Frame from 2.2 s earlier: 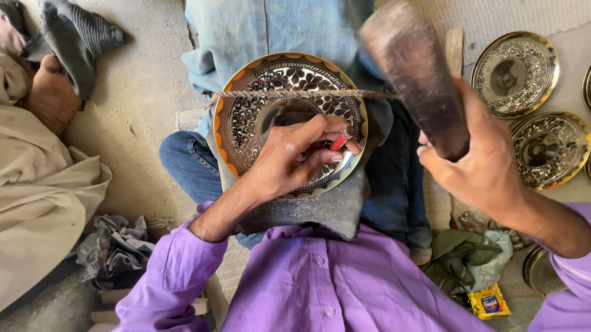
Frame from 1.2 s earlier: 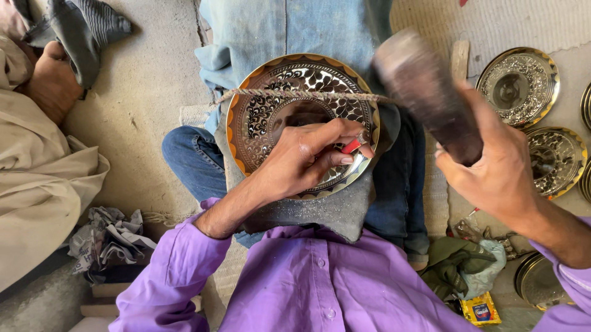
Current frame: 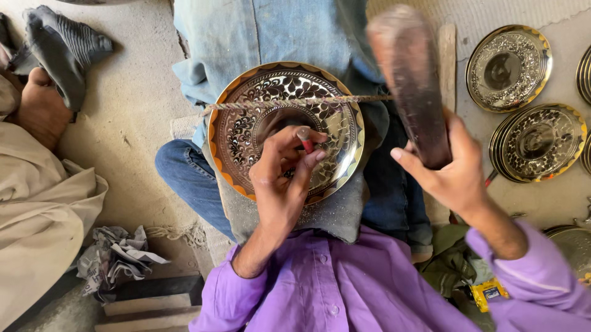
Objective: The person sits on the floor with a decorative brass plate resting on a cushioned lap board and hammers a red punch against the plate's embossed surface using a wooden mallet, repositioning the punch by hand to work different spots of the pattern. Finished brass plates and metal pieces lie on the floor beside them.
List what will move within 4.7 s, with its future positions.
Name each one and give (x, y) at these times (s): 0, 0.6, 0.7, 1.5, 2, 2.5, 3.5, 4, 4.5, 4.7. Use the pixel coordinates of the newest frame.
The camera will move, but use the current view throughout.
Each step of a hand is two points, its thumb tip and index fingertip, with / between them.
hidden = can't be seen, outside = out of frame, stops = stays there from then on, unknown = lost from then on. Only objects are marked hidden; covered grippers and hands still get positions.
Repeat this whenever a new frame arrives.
dark wooden mallet: (413, 92) (348, 102) (371, 65) (355, 111) (354, 95) (359, 103) (355, 112) (356, 128) (360, 128) (354, 124)
red metal punch: (307, 145) (310, 145) (310, 145) (314, 144) (315, 144) (316, 144) (299, 156) (306, 163) stops
left hand: (319, 150)/(305, 129) (317, 152)/(307, 133) (319, 154)/(307, 134) (321, 153)/(311, 135) (322, 153)/(317, 131) (322, 153)/(317, 134) (314, 166)/(287, 140) (320, 170)/(299, 155) (320, 165)/(299, 151) (320, 166)/(297, 146)
right hand: (396, 153)/(421, 112) (398, 136)/(398, 62) (398, 138)/(396, 50) (416, 128)/(360, 80) (415, 132)/(369, 66) (429, 128)/(367, 78) (397, 138)/(362, 79) (399, 141)/(339, 95) (409, 136)/(339, 81) (404, 135)/(339, 77)

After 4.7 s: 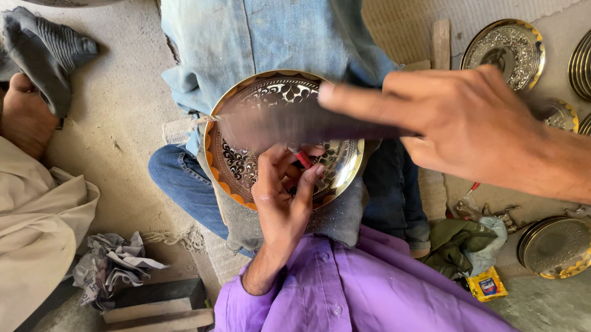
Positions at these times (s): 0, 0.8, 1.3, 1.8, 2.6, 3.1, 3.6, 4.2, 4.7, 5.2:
dark wooden mallet: (351, 124) (345, 107) (351, 118) (345, 100) (345, 112) (374, 116) (374, 120) (380, 121) (399, 88) (383, 119)
red metal punch: (304, 160) (307, 157) (309, 158) (310, 157) (310, 154) (318, 153) (318, 152) (322, 151) stops
left hand: (316, 166)/(293, 146) (319, 165)/(300, 142) (319, 164)/(302, 141) (319, 166)/(304, 143) (321, 163)/(304, 141) (322, 165)/(316, 135) (322, 164)/(319, 135) stops
right hand: (400, 132)/(334, 77) (408, 134)/(337, 66) (412, 129)/(337, 88) (413, 132)/(344, 74) (428, 132)/(347, 89) (420, 135)/(378, 86) (415, 148)/(384, 91) (421, 146)/(391, 90) (422, 146)/(403, 77) (426, 143)/(393, 88)

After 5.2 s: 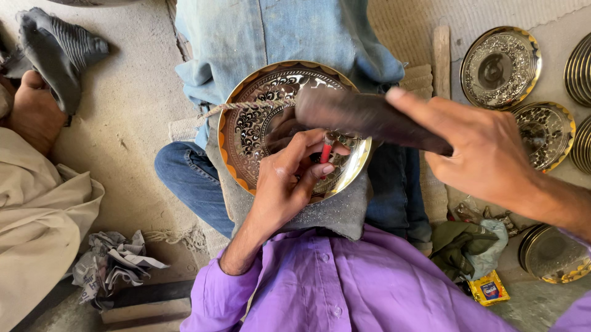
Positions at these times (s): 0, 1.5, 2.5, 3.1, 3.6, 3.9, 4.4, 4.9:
dark wooden mallet: (385, 122) (417, 105) (340, 95) (365, 70) (339, 123) (334, 120) (344, 136) (335, 104)
red metal punch: (326, 151) (266, 158) (275, 166) stops
left hand: (329, 164)/(326, 135) (279, 165)/(255, 141) (285, 177)/(266, 153) (282, 173)/(258, 151) (281, 173)/(259, 152) (281, 171)/(259, 150) (282, 172)/(261, 158) (281, 172)/(263, 151)
right hand: (427, 146)/(395, 91) (392, 161)/(418, 122) (393, 148)/(344, 92) (395, 129)/(420, 25) (391, 148)/(336, 100) (396, 147)/(334, 94) (398, 138)/(331, 106) (397, 145)/(337, 88)

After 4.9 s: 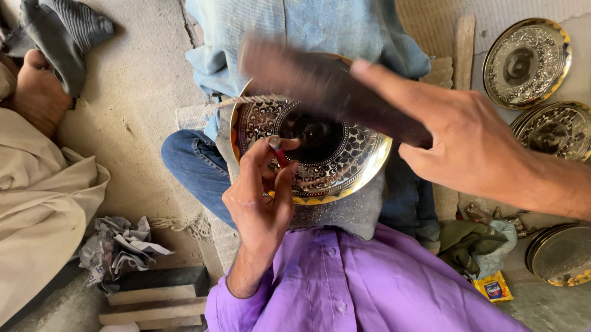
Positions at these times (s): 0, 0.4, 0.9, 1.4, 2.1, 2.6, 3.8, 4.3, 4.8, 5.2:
dark wooden mallet: (349, 96) (350, 86) (373, 132) (435, 130) (403, 63) (360, 87) (377, 78) (393, 119) (393, 78) (403, 53)
red metal punch: (281, 157) (282, 156) (284, 156) (305, 141) (305, 142) (309, 143) (321, 142) (327, 146) (325, 138) (329, 136)
left hand: (289, 164)/(272, 142) (289, 164)/(273, 140) (291, 164)/(274, 147) (317, 153)/(299, 125) (315, 150)/(301, 126) (319, 151)/(305, 129) (326, 152)/(320, 128) (330, 151)/(325, 137) (332, 146)/(324, 122) (333, 146)/(325, 122)
right hand: (411, 141)/(353, 79) (411, 142)/(348, 81) (416, 139)/(349, 100) (388, 147)/(414, 126) (414, 126)/(437, 53) (412, 132)/(370, 65) (422, 129)/(387, 52) (434, 125)/(391, 69) (436, 121)/(417, 50) (440, 117)/(391, 50)

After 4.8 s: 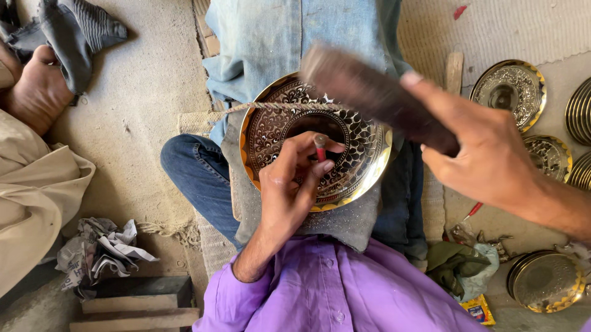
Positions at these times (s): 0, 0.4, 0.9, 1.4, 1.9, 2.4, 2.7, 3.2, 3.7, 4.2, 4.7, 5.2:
dark wooden mallet: (388, 101) (399, 79) (476, 169) (520, 194) (541, 198) (547, 216) (477, 182) (512, 177) (484, 180) (519, 179) (498, 179) (580, 200)
red metal punch: (321, 152) (325, 151) (351, 144) (397, 160) (395, 165) (397, 167) stops
left hand: (327, 161)/(321, 138) (329, 161)/(322, 138) (348, 155)/(359, 124) (389, 177)/(421, 151) (383, 180)/(417, 160) (384, 180)/(419, 163) (388, 185)/(423, 166) (384, 181)/(420, 168) (387, 185)/(424, 170) (384, 183)/(418, 169) (389, 188)/(427, 175) (388, 186)/(419, 168)
right hand: (426, 144)/(412, 78) (430, 140)/(389, 75) (400, 171)/(456, 139) (450, 208)/(493, 191) (469, 209)/(522, 202) (487, 205)/(514, 201) (472, 199)/(507, 172) (472, 201)/(514, 167) (480, 201)/(510, 170) (479, 197)/(523, 165) (491, 197)/(517, 168) (500, 193)/(575, 171)

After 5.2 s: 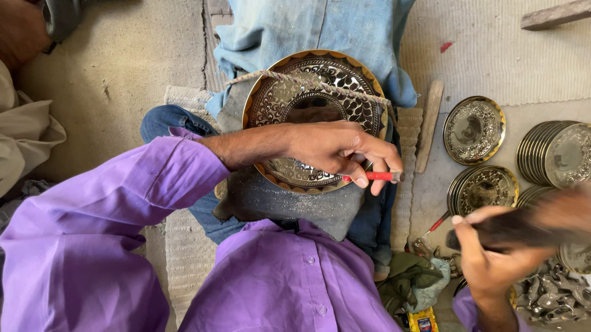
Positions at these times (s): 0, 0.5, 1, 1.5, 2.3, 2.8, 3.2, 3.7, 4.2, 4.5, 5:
dark wooden mallet: (522, 227) (456, 206) (419, 176) (416, 174) (455, 207) (443, 223) (442, 223) (449, 185) (510, 198) (518, 187) (452, 170)
red metal punch: (378, 176) hidden hidden hidden (276, 120) (370, 131) (364, 141) (367, 140) (368, 146) (371, 145) (375, 153)
left hand: (364, 192)/(394, 179) (328, 226)/(360, 213) outside/(217, 308) outside/(196, 328) (300, 147)/(301, 123) (367, 152)/(383, 117) (364, 160)/(384, 128) (363, 163)/(380, 127) (363, 164)/(383, 129) (363, 162)/(387, 133) (368, 169)/(396, 141)
right hand: (458, 214)/(521, 201) (402, 207)/(445, 194) (374, 184)/(404, 167) (374, 188)/(401, 169) (388, 182)/(461, 170) (375, 195)/(424, 180) (372, 197)/(418, 180) (391, 205)/(422, 183) (429, 209)/(473, 186) (436, 208)/(480, 188) (442, 193)/(488, 165)

